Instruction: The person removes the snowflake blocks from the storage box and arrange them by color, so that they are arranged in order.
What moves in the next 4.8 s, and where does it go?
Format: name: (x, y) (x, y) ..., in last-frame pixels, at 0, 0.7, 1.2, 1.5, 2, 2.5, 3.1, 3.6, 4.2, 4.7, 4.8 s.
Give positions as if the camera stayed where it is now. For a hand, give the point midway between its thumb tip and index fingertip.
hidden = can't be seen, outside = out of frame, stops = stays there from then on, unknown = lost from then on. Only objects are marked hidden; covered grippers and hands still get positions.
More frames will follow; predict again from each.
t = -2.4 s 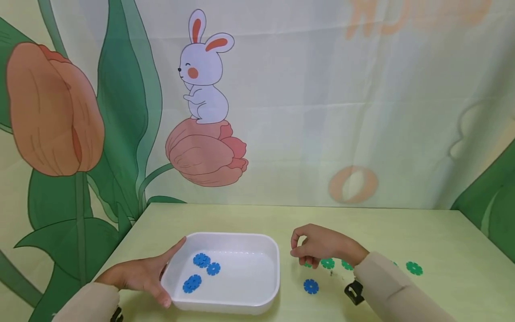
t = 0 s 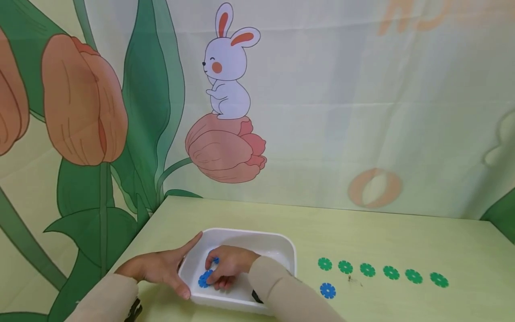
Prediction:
blue snowflake block: (208, 277) (214, 280) (223, 268) (230, 263) (244, 249) (259, 248) (281, 245) (307, 247) (327, 256) (345, 269) (348, 273)
right hand: (212, 269) (221, 267) (228, 256) (235, 250) (248, 242) (262, 239) (282, 236) (305, 238) (324, 245) (341, 257) (344, 261)

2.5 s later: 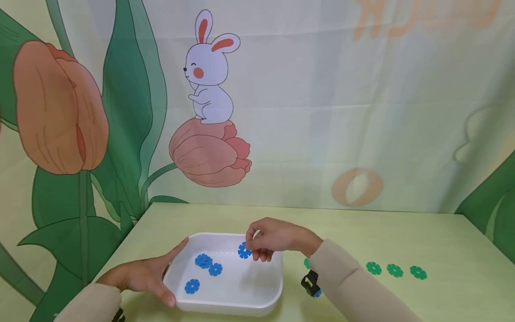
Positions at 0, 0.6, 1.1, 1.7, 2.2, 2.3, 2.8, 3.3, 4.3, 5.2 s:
blue snowflake block: (245, 250) (266, 246) (291, 247) (311, 254) (328, 266) (331, 270) (342, 289) (336, 291) stops
right hand: (248, 241) (267, 237) (290, 238) (308, 243) (325, 255) (328, 259) (336, 274) (333, 280) (333, 275) (257, 243)

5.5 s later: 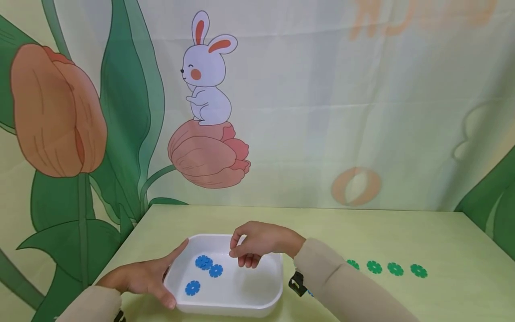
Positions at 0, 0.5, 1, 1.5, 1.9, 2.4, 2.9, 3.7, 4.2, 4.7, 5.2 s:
blue snowflake block: (192, 288) (192, 288) (192, 288) (192, 288) (192, 288) (198, 285) (205, 272) (237, 255) (257, 252) (281, 250) (306, 255)
right hand: (234, 247) (210, 254) (204, 262) (200, 273) (197, 278) (205, 276) (213, 265) (243, 246) (261, 243) (284, 241) (306, 246)

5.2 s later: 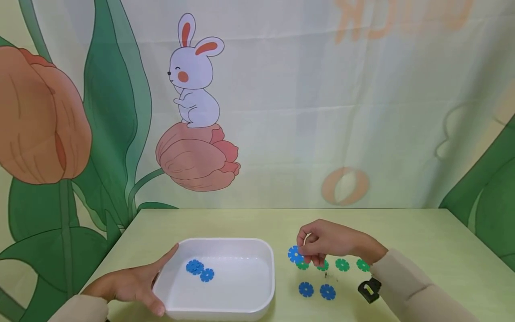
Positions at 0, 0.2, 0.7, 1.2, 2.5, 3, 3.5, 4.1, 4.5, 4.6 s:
blue snowflake block: (296, 255) (306, 256) (325, 264) (345, 275) (353, 292) stops
right hand: (296, 245) (305, 246) (324, 255) (341, 264) (348, 282) (351, 282) (333, 259) (279, 243) (248, 241) (240, 243)

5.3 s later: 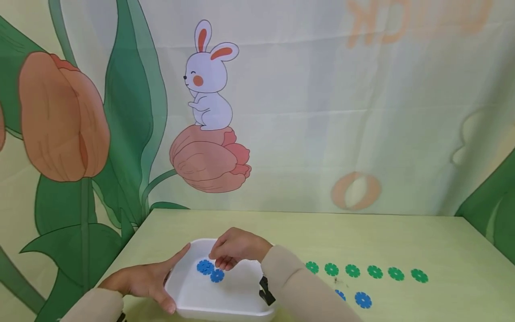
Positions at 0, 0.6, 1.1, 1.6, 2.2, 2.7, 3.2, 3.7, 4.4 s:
blue snowflake block: (204, 266) (204, 266) (203, 266) (207, 266) (216, 261) (220, 249) (245, 242) (273, 245) (315, 246)
right hand: (214, 251) (209, 259) (206, 261) (209, 264) (216, 258) (223, 246) (246, 241) (272, 243) (311, 238)

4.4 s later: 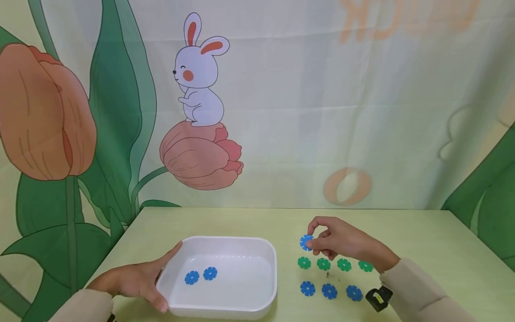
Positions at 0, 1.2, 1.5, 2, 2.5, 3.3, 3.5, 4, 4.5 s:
blue snowflake block: (307, 242) (371, 278) (377, 289) (376, 292) stops
right hand: (303, 234) (362, 266) (368, 276) (368, 281) (369, 279) (304, 234) (280, 233) (232, 239) (208, 248)

